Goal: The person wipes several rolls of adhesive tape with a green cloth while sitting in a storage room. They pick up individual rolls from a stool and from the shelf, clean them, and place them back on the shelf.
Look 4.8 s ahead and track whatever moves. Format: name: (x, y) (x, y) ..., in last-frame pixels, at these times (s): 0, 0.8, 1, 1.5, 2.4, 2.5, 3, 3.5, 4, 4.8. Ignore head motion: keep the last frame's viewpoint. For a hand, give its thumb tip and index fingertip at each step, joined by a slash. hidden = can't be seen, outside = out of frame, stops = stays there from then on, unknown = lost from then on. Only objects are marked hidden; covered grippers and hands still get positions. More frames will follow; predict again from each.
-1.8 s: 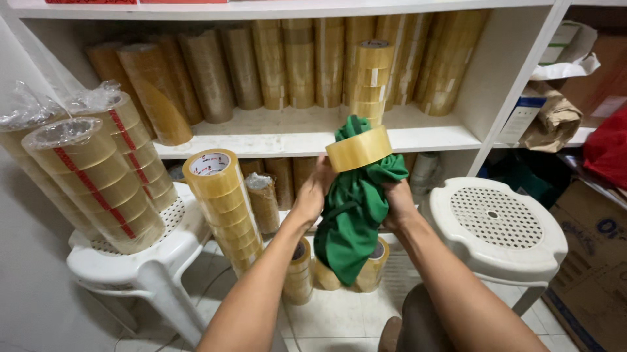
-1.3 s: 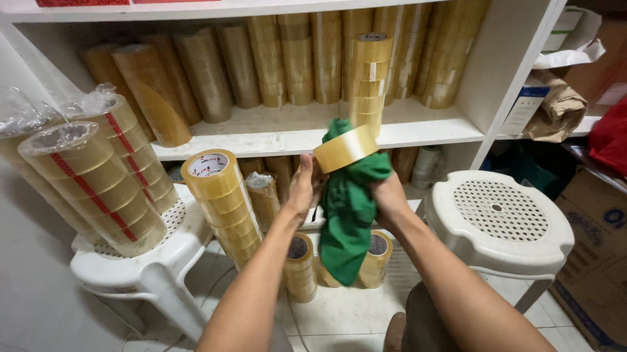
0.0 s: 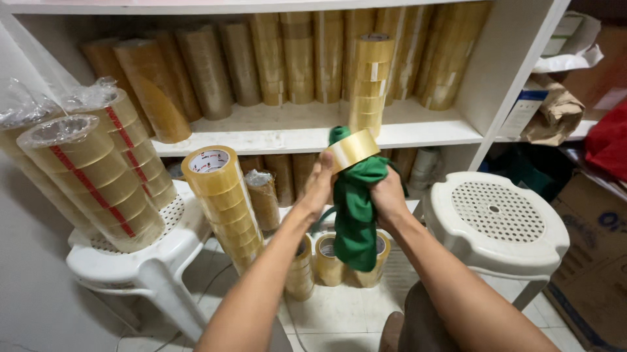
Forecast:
green cloth: (357, 203) (351, 205) (359, 215) (350, 186) (362, 191) (366, 197) (366, 197) (363, 218) (363, 206) (363, 190)
clear yellowish tape roll: (352, 150) (350, 148) (333, 147) (314, 171) (321, 173) (317, 167) (314, 164) (343, 173) (349, 163) (359, 148)
left hand: (343, 148)/(338, 152) (342, 158)/(354, 158) (337, 157)/(315, 147) (296, 153)/(308, 156) (316, 161)/(314, 161) (320, 153)/(323, 154) (309, 150)/(318, 153) (349, 168)/(321, 145) (332, 152)/(308, 147) (322, 163)/(331, 165)
right hand: (358, 192)/(353, 181) (357, 196)/(351, 184) (366, 195)/(359, 182) (346, 185)/(346, 177) (362, 181)/(360, 168) (360, 184)/(355, 173) (362, 187)/(358, 174) (352, 188)/(351, 193) (360, 178)/(357, 178) (372, 172)/(369, 166)

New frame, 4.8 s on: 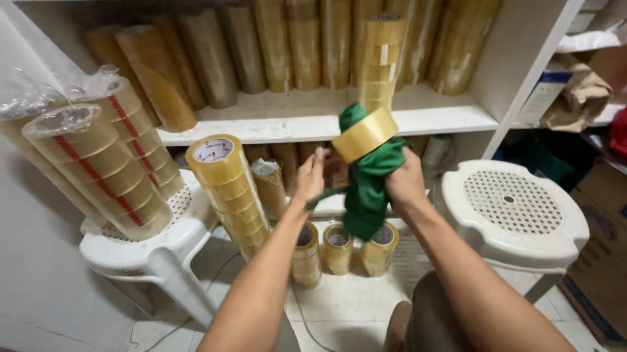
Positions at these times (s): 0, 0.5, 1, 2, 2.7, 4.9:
green cloth: (369, 178) (372, 190) (364, 191) (470, 204) (474, 192) hidden
clear yellowish tape roll: (365, 135) (361, 143) (351, 141) (380, 11) (388, 7) (431, 5)
stack of yellowish tape rolls: (379, 68) (379, 68) (379, 68) (379, 68) (379, 68) (416, 60)
left hand: (327, 150)/(336, 153) (333, 145)/(323, 135) (363, 158)/(331, 135) (393, 34)/(361, 15) (407, 15)/(375, 24) unknown
right hand: (378, 160)/(375, 154) (379, 169)/(374, 166) (369, 164)/(364, 162) (491, 190)/(488, 181) (485, 193)/(485, 184) (398, 109)/(428, 96)

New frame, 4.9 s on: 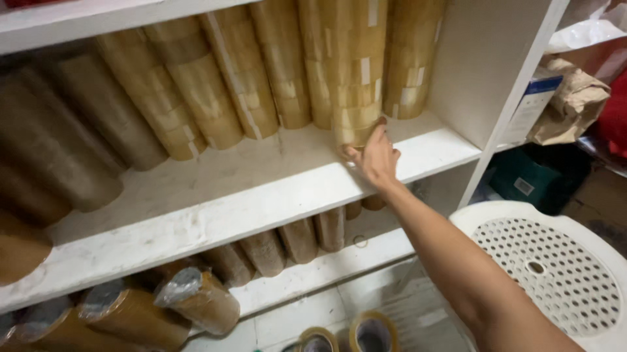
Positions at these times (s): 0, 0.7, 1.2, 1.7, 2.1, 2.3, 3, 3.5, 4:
green cloth: hidden hidden hidden outside (303, 302) (324, 320) (287, 336) outside outside
stack of yellowish tape rolls: (357, 93) (377, 70) (368, 66) (391, 134) stops
clear yellowish tape roll: outside outside outside outside outside outside (249, 330) outside outside
right hand: (348, 156)/(382, 131) (366, 127)/(375, 124) (354, 142)/(355, 124) outside/(304, 268) (331, 335)/(297, 270) (356, 340)/(302, 306) outside/(276, 312) outside outside

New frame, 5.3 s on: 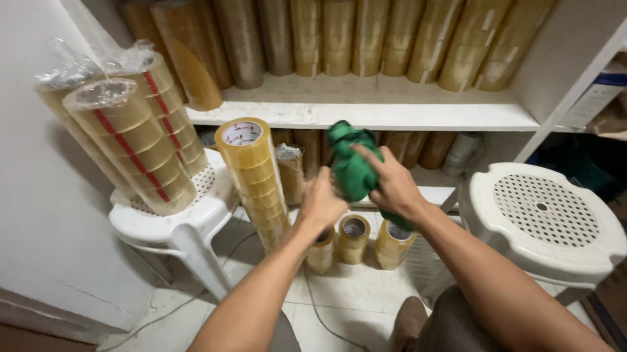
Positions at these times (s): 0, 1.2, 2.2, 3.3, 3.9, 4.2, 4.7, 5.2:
green cloth: (354, 164) (360, 161) (333, 172) (354, 163) (370, 174) (352, 163) (378, 203) (360, 175)
clear yellowish tape roll: (334, 182) (339, 171) hidden (339, 179) (346, 166) (335, 173) (355, 165) (340, 172)
left hand: (348, 202)/(336, 185) (345, 199)/(334, 181) (330, 188)/(328, 180) (345, 198)/(335, 182) (343, 192)/(334, 174) (339, 192)/(331, 176) (357, 195)/(344, 171) (343, 200)/(332, 177)
right hand: (369, 196)/(354, 152) (372, 191)/(359, 148) (358, 205)/(334, 160) (364, 189)/(360, 142) (365, 189)/(366, 140) (358, 196)/(351, 148) (372, 182)/(376, 146) (358, 194)/(357, 147)

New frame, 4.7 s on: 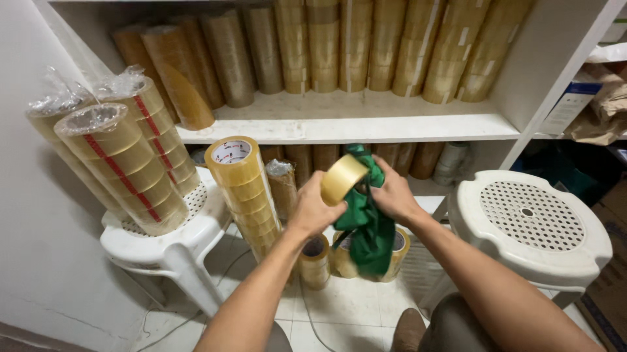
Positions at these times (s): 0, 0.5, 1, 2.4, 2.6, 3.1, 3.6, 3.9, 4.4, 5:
green cloth: (368, 215) (350, 188) (346, 166) (347, 178) (368, 203) (346, 176) (367, 212) (348, 173) (346, 180) (364, 201)
clear yellowish tape roll: (343, 179) (330, 186) (329, 183) hidden (343, 181) (331, 183) (342, 185) (329, 187) (335, 183) (343, 179)
left hand: (348, 208)/(334, 185) (334, 214)/(324, 191) (333, 209)/(332, 193) (344, 211)/(338, 190) (348, 214)/(338, 189) (340, 209)/(334, 186) (341, 211)/(335, 188) (335, 207)/(332, 189) (338, 215)/(341, 200) (345, 208)/(343, 178)
right hand: (362, 195)/(364, 160) (349, 207)/(346, 162) (348, 199)/(342, 159) (353, 201)/(338, 170) (357, 197)/(358, 163) (354, 206)/(350, 160) (355, 207)/(360, 160) (351, 207)/(345, 158) (354, 206)/(341, 170) (357, 199)/(366, 154)

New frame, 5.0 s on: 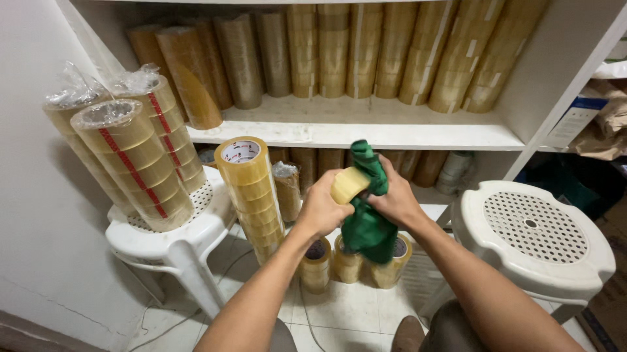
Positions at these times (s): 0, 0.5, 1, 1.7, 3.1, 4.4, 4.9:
green cloth: (368, 207) (370, 215) (374, 228) (358, 183) (361, 181) (363, 213) (342, 199)
clear yellowish tape roll: (349, 185) (348, 188) (349, 187) (336, 198) (340, 197) (339, 171) (321, 177)
left hand: (350, 213)/(349, 183) (352, 214)/(344, 189) (350, 219)/(347, 187) (344, 220)/(345, 207) (353, 219)/(343, 199) (347, 170)/(325, 171) (307, 168)/(323, 181)
right hand: (362, 205)/(371, 161) (363, 206)/(368, 167) (363, 206)/(370, 167) (358, 213)/(349, 172) (360, 206)/(354, 170) (345, 190)/(369, 158) (355, 214)/(332, 187)

